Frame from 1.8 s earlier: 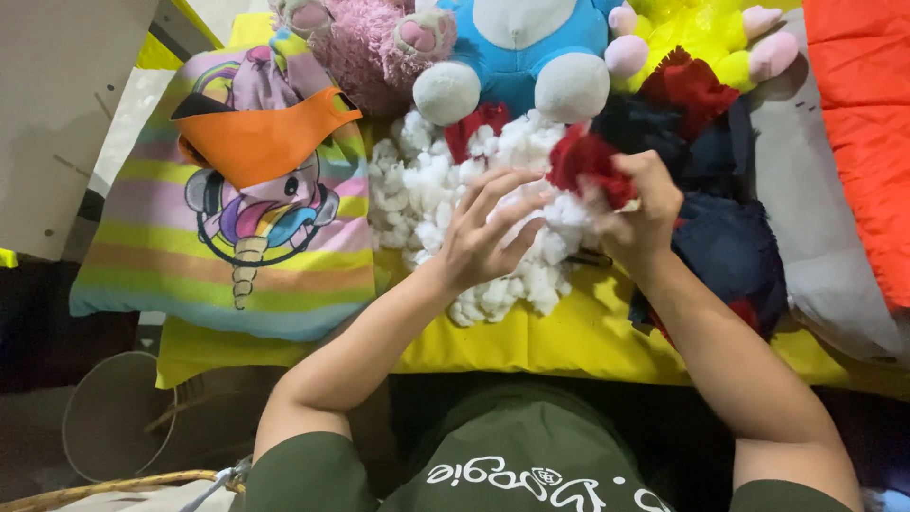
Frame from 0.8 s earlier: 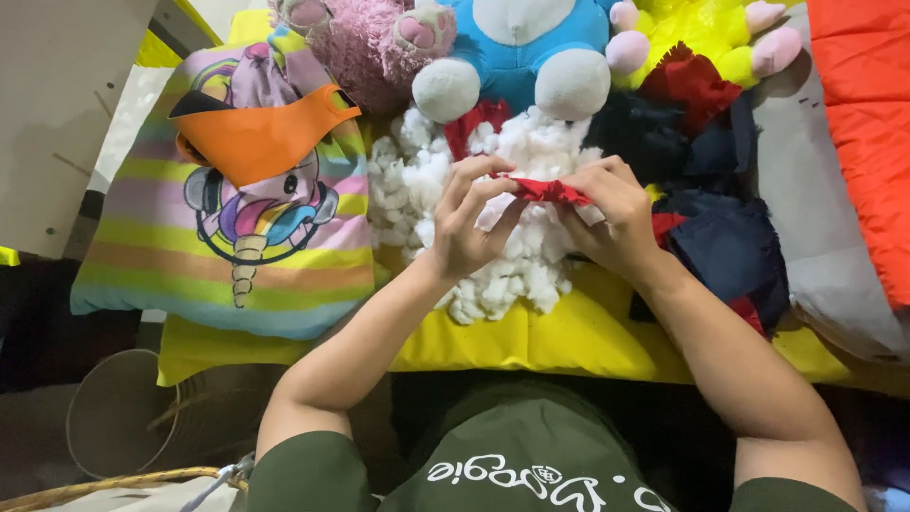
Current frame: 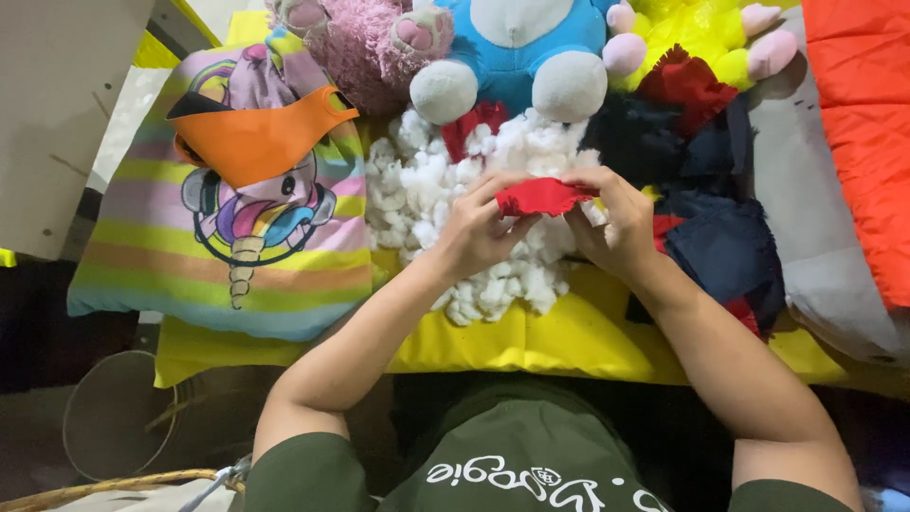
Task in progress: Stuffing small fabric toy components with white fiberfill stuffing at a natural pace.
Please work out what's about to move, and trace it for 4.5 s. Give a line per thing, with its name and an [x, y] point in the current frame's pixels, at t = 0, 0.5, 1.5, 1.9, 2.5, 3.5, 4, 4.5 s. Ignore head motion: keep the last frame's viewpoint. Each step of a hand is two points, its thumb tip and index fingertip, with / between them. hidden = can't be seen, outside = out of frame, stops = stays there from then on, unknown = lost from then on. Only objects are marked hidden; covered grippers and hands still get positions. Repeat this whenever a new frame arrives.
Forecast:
right hand: [557, 193]/[559, 182] [553, 194]/[553, 194] [541, 209]/[548, 202] [542, 215]/[548, 203] [540, 211]/[544, 191] [547, 199]/[541, 187] [544, 206]/[545, 184] [552, 206]/[545, 194]

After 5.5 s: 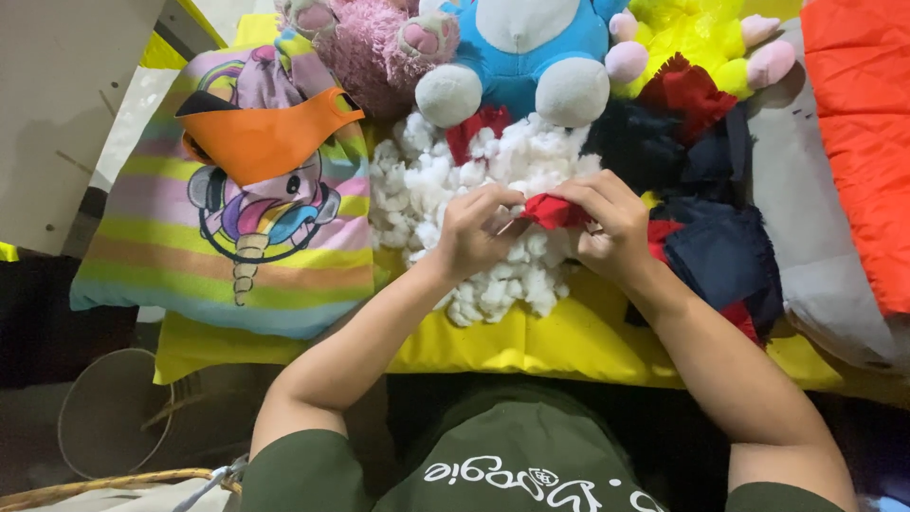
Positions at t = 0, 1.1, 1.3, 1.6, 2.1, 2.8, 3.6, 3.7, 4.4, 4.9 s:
red fringed fabric pouch: [553, 212] [558, 205] [557, 205] [554, 203] [545, 199] [541, 196] [534, 193] [532, 192] [524, 192] [525, 195]
right hand: [555, 199]/[551, 194] [554, 200]/[556, 191] [551, 202]/[551, 191] [558, 197]/[558, 188] [553, 203]/[555, 202] [569, 199]/[567, 206] [562, 190]/[563, 193] [558, 194]/[557, 197] [540, 216]/[548, 218] [539, 225]/[544, 222]

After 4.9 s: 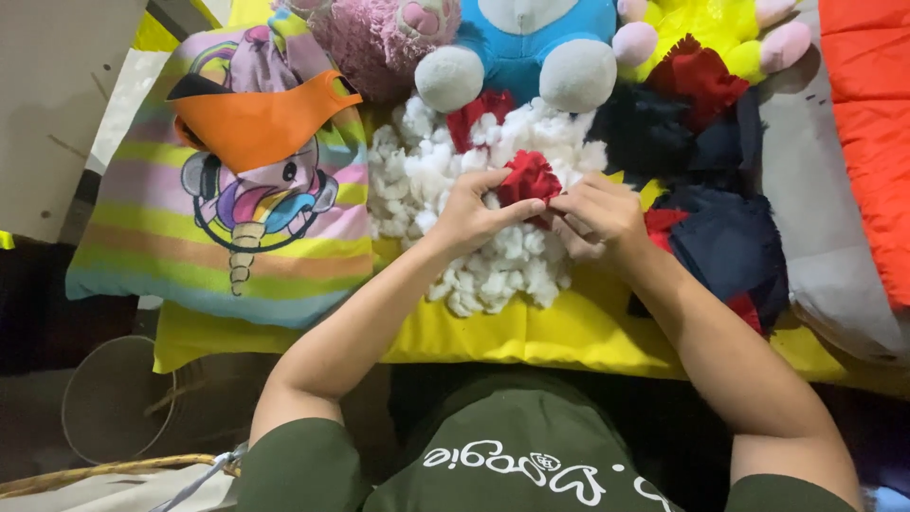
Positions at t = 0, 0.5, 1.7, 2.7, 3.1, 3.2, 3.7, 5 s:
red fringed fabric pouch: [529, 181] [529, 188] [543, 173] [557, 186] [554, 186] [557, 188] [554, 185] [560, 200]
left hand: [543, 203]/[527, 201] [547, 208]/[527, 203] [539, 194]/[529, 181] [548, 210]/[528, 208] [546, 212]/[528, 202] [547, 217]/[527, 211] [544, 211]/[530, 197] [540, 196]/[543, 186]
right hand: [543, 212]/[548, 209] [548, 203]/[554, 203] [544, 195]/[567, 160] [567, 195]/[568, 171] [568, 199]/[566, 177] [570, 199]/[566, 177] [574, 198]/[569, 178] [555, 200]/[561, 182]

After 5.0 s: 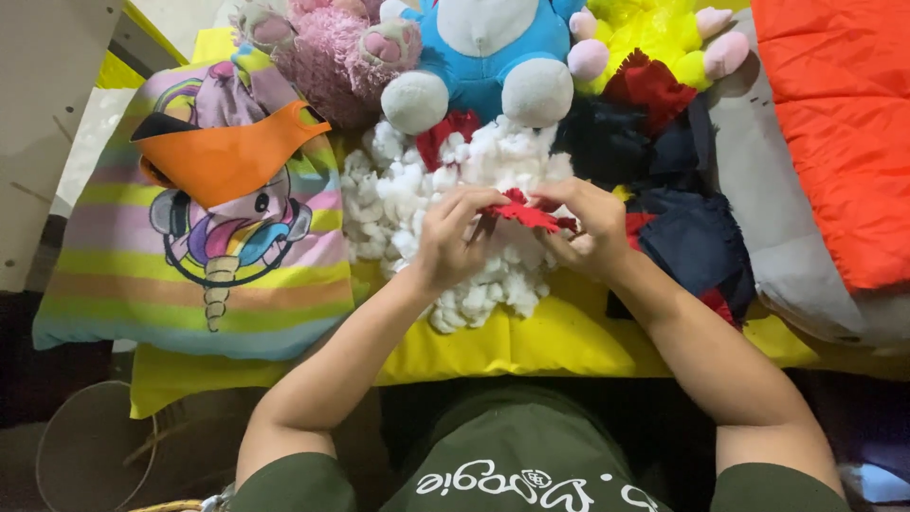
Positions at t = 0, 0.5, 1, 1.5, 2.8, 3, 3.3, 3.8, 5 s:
red fringed fabric pouch: [529, 215] [546, 201] [560, 181] [572, 172] [670, 258] [680, 245] stops
red fringed fabric pouch: [445, 137] [445, 137] [445, 137] [445, 137] [445, 137] [445, 137] [445, 137] [445, 137] [484, 165]
left hand: [510, 212]/[511, 202] [522, 235]/[510, 191] [533, 247]/[527, 228] [529, 257]/[526, 225] [528, 234]/[530, 223] [527, 234]/[529, 224] [523, 237]/[520, 226] [525, 215]/[495, 165] [499, 164]/[507, 154]
right hand: [525, 215]/[529, 197] [579, 176]/[575, 187] [584, 167]/[579, 160] [594, 160]/[587, 150] [656, 270]/[664, 239] [606, 250]/[612, 213] [578, 252]/[563, 225] [543, 201]/[531, 185] [501, 201]/[529, 141]

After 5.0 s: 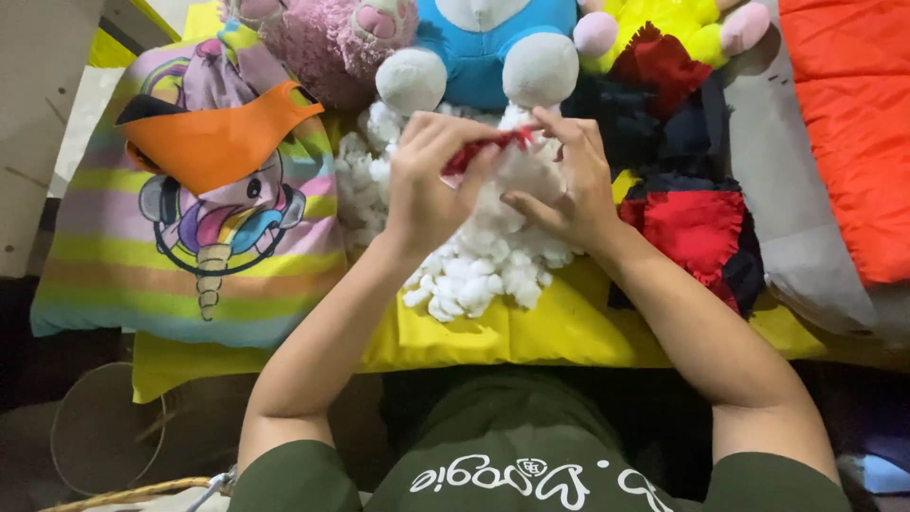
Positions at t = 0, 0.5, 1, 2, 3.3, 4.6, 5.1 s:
red fringed fabric pouch: [483, 148] [512, 167] [660, 74] [548, 175] [531, 165] stops
left hand: [498, 149]/[505, 138] [375, 31]/outside [437, 68]/[432, 67] [503, 162]/[511, 157] [532, 189]/[511, 159] [526, 192]/[509, 188] [522, 196]/[505, 194]
right hand: [500, 187]/[531, 124] [520, 174]/[521, 160] [668, 120]/[681, 143] [519, 188]/[529, 158] [546, 181]/[547, 143] [540, 196]/[544, 139] [539, 187]/[512, 168]

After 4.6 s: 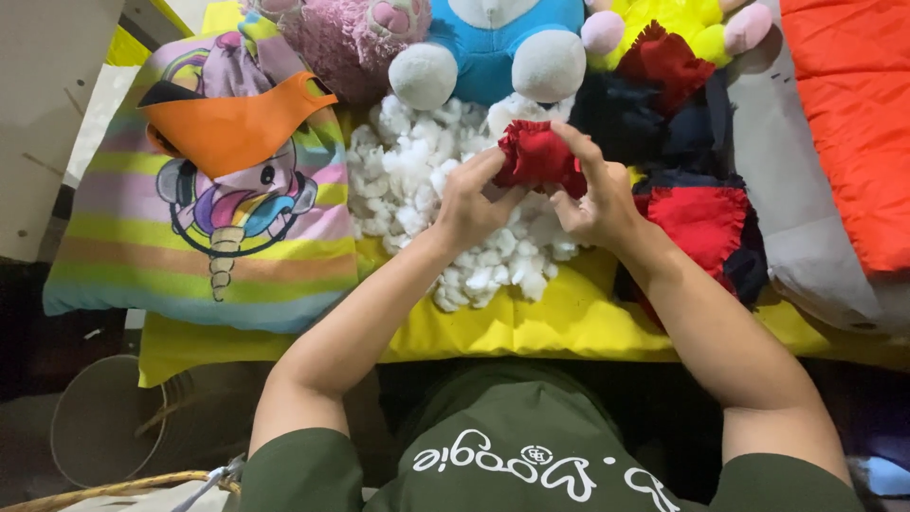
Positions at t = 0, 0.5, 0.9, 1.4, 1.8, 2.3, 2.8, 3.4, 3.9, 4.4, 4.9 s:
red fringed fabric pouch: [540, 156] [546, 154] [545, 149] [548, 148] [546, 151] [540, 169] [542, 173] [542, 173] [552, 173] stops
small tuft of white fiberfill: hidden hidden hidden hidden hidden hidden hidden hidden [498, 195] [493, 172] hidden
left hand: [536, 180]/[520, 175] [532, 184]/[516, 182] [528, 178]/[518, 173] [526, 178]/[522, 179] [522, 181]/[512, 176] [529, 194]/[503, 195] [526, 192]/[504, 193] [523, 182]/[509, 180] [526, 192]/[511, 183] [496, 177]/[501, 166] [506, 176]/[507, 164]
right hand: [550, 185]/[555, 126] [549, 174]/[523, 153] [555, 168]/[525, 152] [559, 163]/[523, 151] [558, 169]/[524, 158] [531, 183]/[539, 140] [530, 179]/[538, 150] [533, 176]/[540, 153] [541, 169]/[544, 147] [559, 167]/[567, 136] [554, 172]/[569, 134]

